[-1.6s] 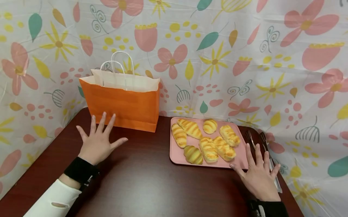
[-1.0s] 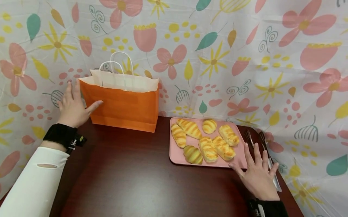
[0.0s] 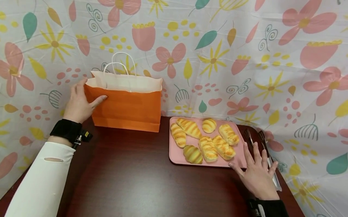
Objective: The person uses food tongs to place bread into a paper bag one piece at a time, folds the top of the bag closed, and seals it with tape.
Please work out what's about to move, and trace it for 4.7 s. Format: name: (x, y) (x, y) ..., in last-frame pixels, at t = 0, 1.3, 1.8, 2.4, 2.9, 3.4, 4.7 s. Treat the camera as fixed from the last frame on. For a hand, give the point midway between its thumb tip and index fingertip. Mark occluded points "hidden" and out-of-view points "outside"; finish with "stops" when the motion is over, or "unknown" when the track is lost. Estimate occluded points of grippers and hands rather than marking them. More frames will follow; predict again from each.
orange paper bag: (125, 104) (132, 107) stops
metal food tongs with white handles: (264, 156) (262, 155) (262, 155) (263, 155) (263, 156) (265, 155) (255, 149)
left hand: (100, 87) (106, 94) (106, 95) (106, 95) (105, 94) (105, 94) (102, 93)
right hand: (244, 153) (267, 154) (270, 157) (271, 164) (272, 167) (276, 165) (264, 156)

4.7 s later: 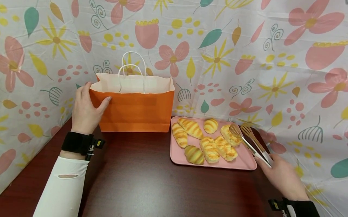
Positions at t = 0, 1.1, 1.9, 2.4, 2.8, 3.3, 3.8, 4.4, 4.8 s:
metal food tongs with white handles: (258, 151) (257, 153) (253, 157) (252, 156) (252, 156) (252, 154) (252, 144) (246, 124) (235, 107)
oblong bread with golden topping: (231, 136) (231, 136) (231, 136) (232, 135) (231, 134) (231, 132) (230, 123) (221, 102) (208, 86)
left hand: (104, 90) (111, 92) stops
right hand: (267, 158) (268, 161) (263, 165) (262, 164) (261, 163) (262, 161) (261, 153) (257, 135) (247, 117)

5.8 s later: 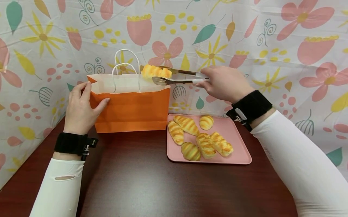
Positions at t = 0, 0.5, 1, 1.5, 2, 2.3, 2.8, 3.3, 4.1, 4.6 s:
metal food tongs with white handles: (188, 77) (175, 77) (166, 78) (152, 85) (150, 89) (152, 90) (152, 92) (152, 92) (157, 83) (170, 76)
oblong bread with golden topping: (157, 74) (145, 81) (145, 89) hidden hidden hidden hidden hidden hidden hidden
right hand: (206, 83) (192, 79) (180, 74) (165, 78) (161, 84) (163, 86) (164, 91) (164, 92) (170, 78) (181, 75)

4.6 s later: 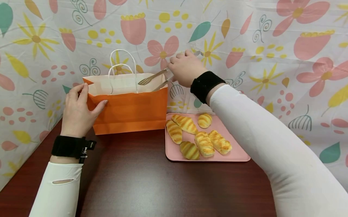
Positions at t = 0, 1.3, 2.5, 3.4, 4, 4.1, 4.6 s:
metal food tongs with white handles: (166, 75) (205, 77) (238, 117) (250, 152) (246, 159) (245, 159) (241, 158)
right hand: (177, 74) (221, 80) (253, 125) (263, 161) (259, 166) (259, 167) (254, 166)

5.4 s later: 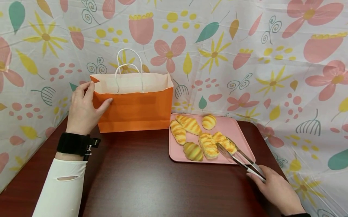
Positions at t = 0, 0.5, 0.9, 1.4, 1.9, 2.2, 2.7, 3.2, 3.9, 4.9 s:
metal food tongs with white handles: (245, 162) (245, 161) (245, 161) (250, 158) (252, 147) (252, 140) (246, 130) (239, 117) (222, 98) (194, 80)
oblong bread with golden topping: (225, 143) (225, 143) (225, 143) (228, 138) (229, 128) (228, 122) (221, 112) (213, 101) (195, 81) (165, 74)
right hand: (257, 173) (257, 174) (258, 172) (264, 170) (267, 160) (268, 154) (259, 138) (254, 129) (240, 108) (212, 89)

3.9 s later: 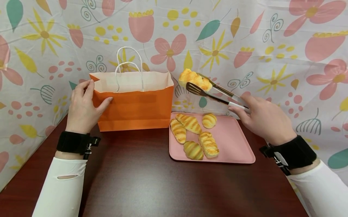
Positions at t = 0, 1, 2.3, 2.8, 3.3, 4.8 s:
metal food tongs with white handles: (223, 97) (195, 79) (152, 79) (143, 84) (139, 87) hidden
oblong bread with golden topping: (196, 80) (165, 72) (127, 81) (123, 90) (124, 92) hidden
right hand: (241, 107) (213, 88) (170, 82) (156, 85) (154, 87) (158, 94)

